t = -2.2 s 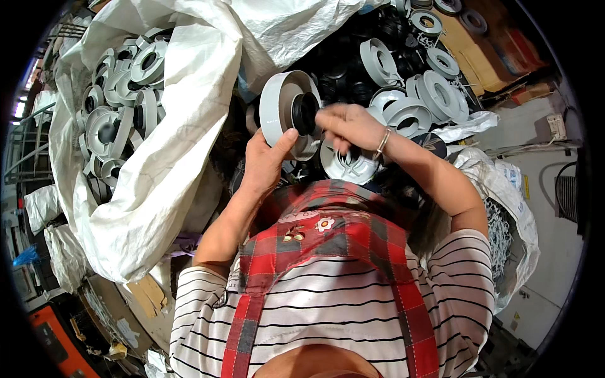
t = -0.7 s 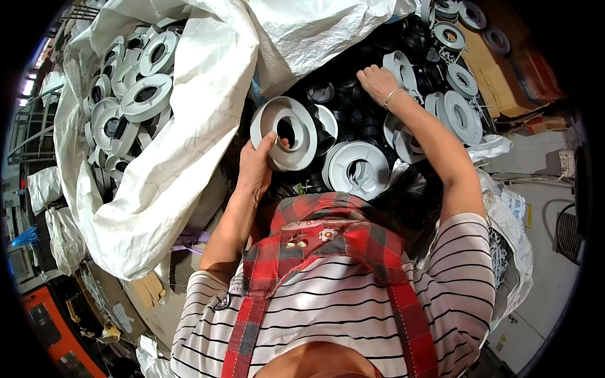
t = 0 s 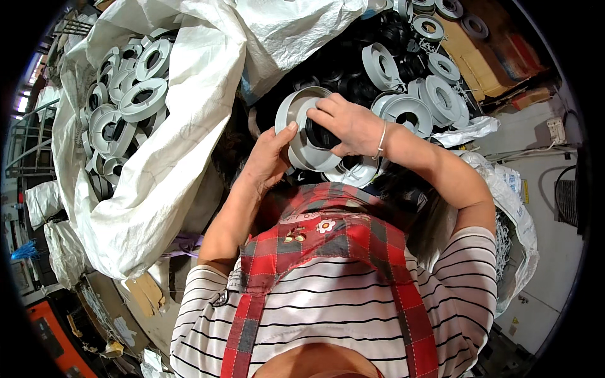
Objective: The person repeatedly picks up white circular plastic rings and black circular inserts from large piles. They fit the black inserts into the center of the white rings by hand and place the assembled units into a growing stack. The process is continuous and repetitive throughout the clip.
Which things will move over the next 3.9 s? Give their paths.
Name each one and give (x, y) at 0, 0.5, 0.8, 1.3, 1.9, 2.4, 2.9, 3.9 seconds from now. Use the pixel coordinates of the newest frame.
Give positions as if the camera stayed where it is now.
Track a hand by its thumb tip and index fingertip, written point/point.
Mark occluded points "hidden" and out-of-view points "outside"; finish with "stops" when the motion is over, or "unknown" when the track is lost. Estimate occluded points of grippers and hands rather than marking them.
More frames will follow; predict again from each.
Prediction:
white plastic ring: (310, 129) (263, 84) (95, 65) hidden hidden hidden hidden hidden
black round insert: (321, 130) (286, 87) hidden hidden hidden hidden hidden hidden
white plastic ring: (381, 66) (381, 66) (382, 64) (277, 117) (301, 117) (299, 123) (130, 51) (112, 161)
black round insert: (308, 84) (308, 84) (308, 84) (305, 89) (314, 114) (313, 123) (139, 33) (102, 127)
left hand: (293, 122)/(305, 123) (270, 110)/(260, 102) (165, 85)/(137, 68) (270, 113)/(275, 116) (285, 117)/(296, 114) (286, 121)/(292, 118) (117, 61)/(119, 55) (314, 176)/(331, 164)
right hand: (337, 147)/(311, 114) (320, 119)/(329, 130) (367, 77)/(383, 68) (307, 97)/(311, 89) (317, 133)/(311, 94) (315, 124)/(320, 131) (356, 151)/(356, 127) (311, 121)/(304, 112)

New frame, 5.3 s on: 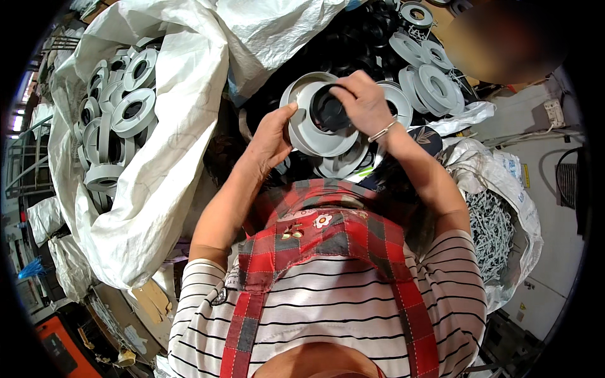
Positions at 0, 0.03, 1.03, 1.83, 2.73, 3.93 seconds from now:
white plastic ring: (321, 114) (318, 114) (303, 123) (276, 99) (128, 122) (128, 122)
black round insert: (330, 108) (327, 110) (316, 122) (298, 104) (124, 123) (124, 123)
white plastic ring: (342, 158) (342, 158) (342, 158) (342, 158) (251, 144) (285, 130)
black round insert: hidden hidden hidden hidden (285, 109) (300, 124)
left hand: (293, 103)/(308, 105) (291, 104)/(306, 105) (284, 118)/(296, 117) (275, 119)/(268, 114) (246, 139)/(253, 141) (281, 138)/(286, 133)
right hand: (337, 88)/(339, 83) (334, 91)/(336, 87) (320, 145)/(310, 102) (315, 107)/(319, 126) (288, 115)/(292, 109) (299, 134)/(305, 123)

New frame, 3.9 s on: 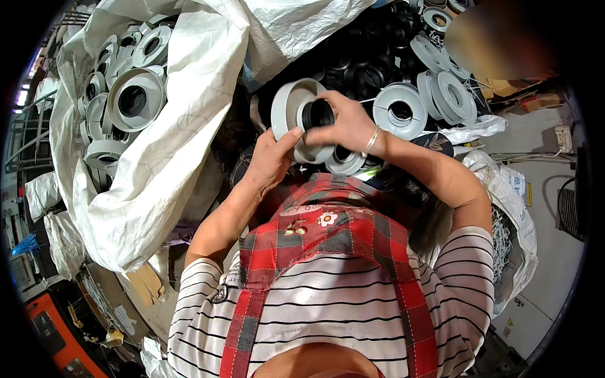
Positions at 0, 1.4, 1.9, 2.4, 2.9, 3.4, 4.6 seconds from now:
white plastic ring: (343, 156) (293, 123) (302, 132) (280, 103) (120, 94) stops
black round insert: hidden (315, 117) (313, 133) (300, 113) (113, 92) stops
black round insert: hidden hidden hidden hidden hidden (339, 91) (321, 124)
left hand: (298, 129)/(303, 123) (277, 118)/(288, 117) (284, 122)/(298, 126) (280, 117)/(280, 113) (278, 102)/(270, 84) (299, 110)/(303, 112) (294, 123)/(306, 121)
right hand: (316, 127)/(323, 115) (319, 109)/(323, 103) (327, 147)/(303, 120) (307, 110)/(309, 133) (318, 114)/(325, 106) (341, 115)/(345, 85) (325, 146)/(322, 105)

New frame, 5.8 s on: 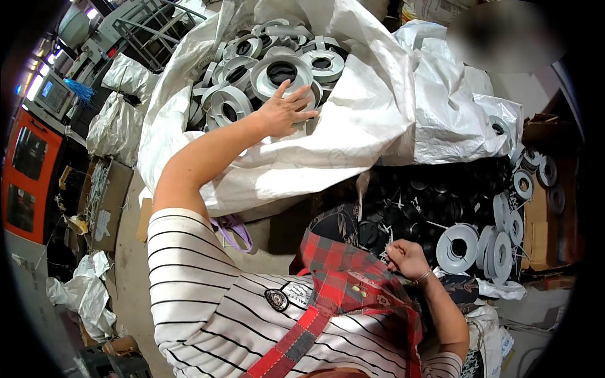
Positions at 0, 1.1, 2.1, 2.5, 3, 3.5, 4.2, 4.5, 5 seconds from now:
white plastic ring: (281, 77) (296, 78) stops
black round insert: (281, 73) (293, 77) stops
white plastic ring: (458, 249) (462, 246) (422, 223) (420, 237) (418, 202) (406, 221) stops
black round insert: hidden hidden (420, 222) (416, 241) (416, 210) hidden hidden hidden hidden
white plastic ring: hidden hidden (470, 249) (470, 249) (470, 249) (448, 241) (426, 221) (428, 235) (428, 242)
black round insert: hidden hidden hidden hidden hidden hidden (423, 221) (424, 234) (423, 244)
left hand: (299, 121)/(319, 103) (357, 176)/(367, 165) (410, 209)/(413, 213) (410, 219)/(410, 227) (407, 227)/(407, 205) (414, 241)/(409, 219) (416, 210)/(418, 212) (416, 218)/(417, 224) (416, 220)/(417, 230)
right hand: (388, 248)/(387, 252) (440, 242)/(450, 230) (418, 233)/(424, 227) (411, 257)/(420, 228) (438, 230)/(442, 227) (456, 240)/(464, 234) (423, 234)/(429, 222) (416, 250)/(434, 222) (422, 260)/(420, 235)

